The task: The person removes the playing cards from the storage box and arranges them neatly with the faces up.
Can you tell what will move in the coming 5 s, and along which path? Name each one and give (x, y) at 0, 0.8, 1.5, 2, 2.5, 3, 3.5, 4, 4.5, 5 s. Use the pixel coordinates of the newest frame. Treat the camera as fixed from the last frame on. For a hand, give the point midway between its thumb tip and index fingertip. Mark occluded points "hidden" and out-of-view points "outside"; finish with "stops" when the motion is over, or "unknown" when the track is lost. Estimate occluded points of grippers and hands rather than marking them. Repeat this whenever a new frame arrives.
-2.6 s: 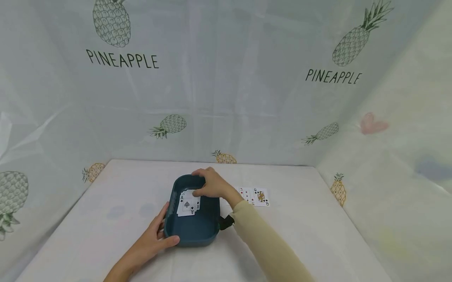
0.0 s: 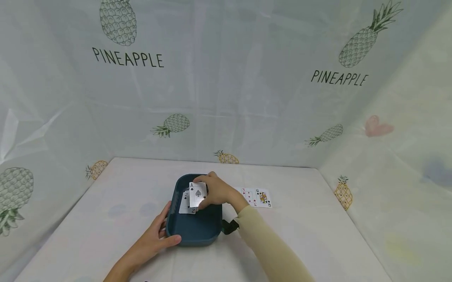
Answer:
ace of spades playing card: (198, 194) (252, 184) (278, 199) stops
right hand: (195, 197) (252, 187) (280, 202) (280, 204) (280, 204) (280, 203) (280, 204) (279, 202) (258, 183) (203, 183)

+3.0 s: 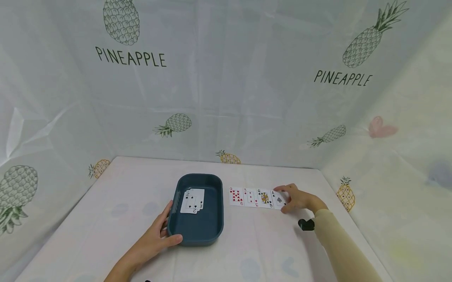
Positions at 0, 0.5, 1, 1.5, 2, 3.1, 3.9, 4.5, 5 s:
two of spades playing card: (189, 202) (189, 202) (189, 202) (189, 202) (189, 202) (190, 202) (192, 200) (200, 196) (226, 188)
right hand: (281, 204) (282, 204) (280, 203) (260, 183) (205, 183) (191, 204) (193, 203) (199, 198) (226, 191)

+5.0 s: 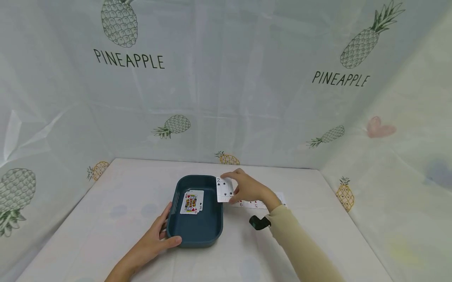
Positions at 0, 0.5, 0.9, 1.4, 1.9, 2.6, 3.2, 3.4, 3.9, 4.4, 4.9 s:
two of spades playing card: (225, 190) (267, 188) (285, 195) (292, 202) stops
right hand: (226, 192) (270, 191) (289, 199) (298, 205) (298, 206) (297, 207) (293, 202) (279, 191) (226, 179) (192, 186) (189, 199)

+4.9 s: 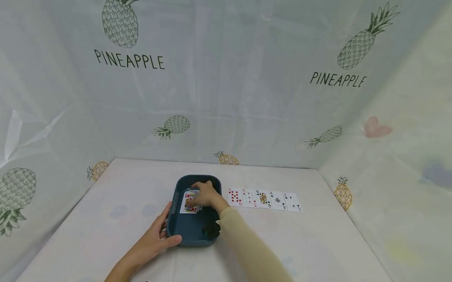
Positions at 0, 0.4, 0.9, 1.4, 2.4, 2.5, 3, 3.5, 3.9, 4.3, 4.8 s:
king of hearts playing card: (189, 202) (190, 203) (192, 203) (195, 200) (195, 202) (195, 202) (194, 205) (193, 205) (193, 205) (193, 201) (211, 197)
right hand: (189, 199) (190, 205) (192, 205) (194, 203) (195, 206) (195, 206) (193, 210) (193, 209) (194, 209) (193, 206) (213, 200)

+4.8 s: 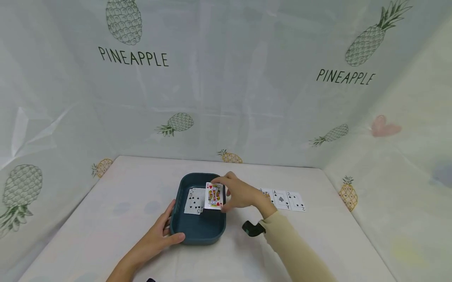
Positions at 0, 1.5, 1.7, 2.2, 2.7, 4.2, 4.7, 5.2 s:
king of hearts playing card: (215, 196) (239, 217) stops
right hand: (217, 199) (242, 223) (242, 222) (242, 222) (244, 221) (191, 205) (192, 205) (194, 199)

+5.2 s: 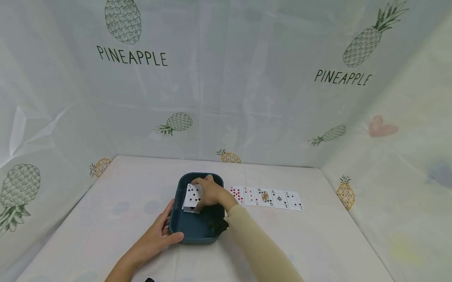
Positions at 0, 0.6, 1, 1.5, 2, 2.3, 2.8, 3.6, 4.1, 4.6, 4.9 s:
eight of spades playing card: (193, 196) (218, 198) (243, 210) (256, 218) stops
right hand: (193, 199) (218, 202) (243, 214) (259, 221) (259, 225) (259, 226) (258, 225) (257, 224) (254, 208) (205, 186) (193, 194)

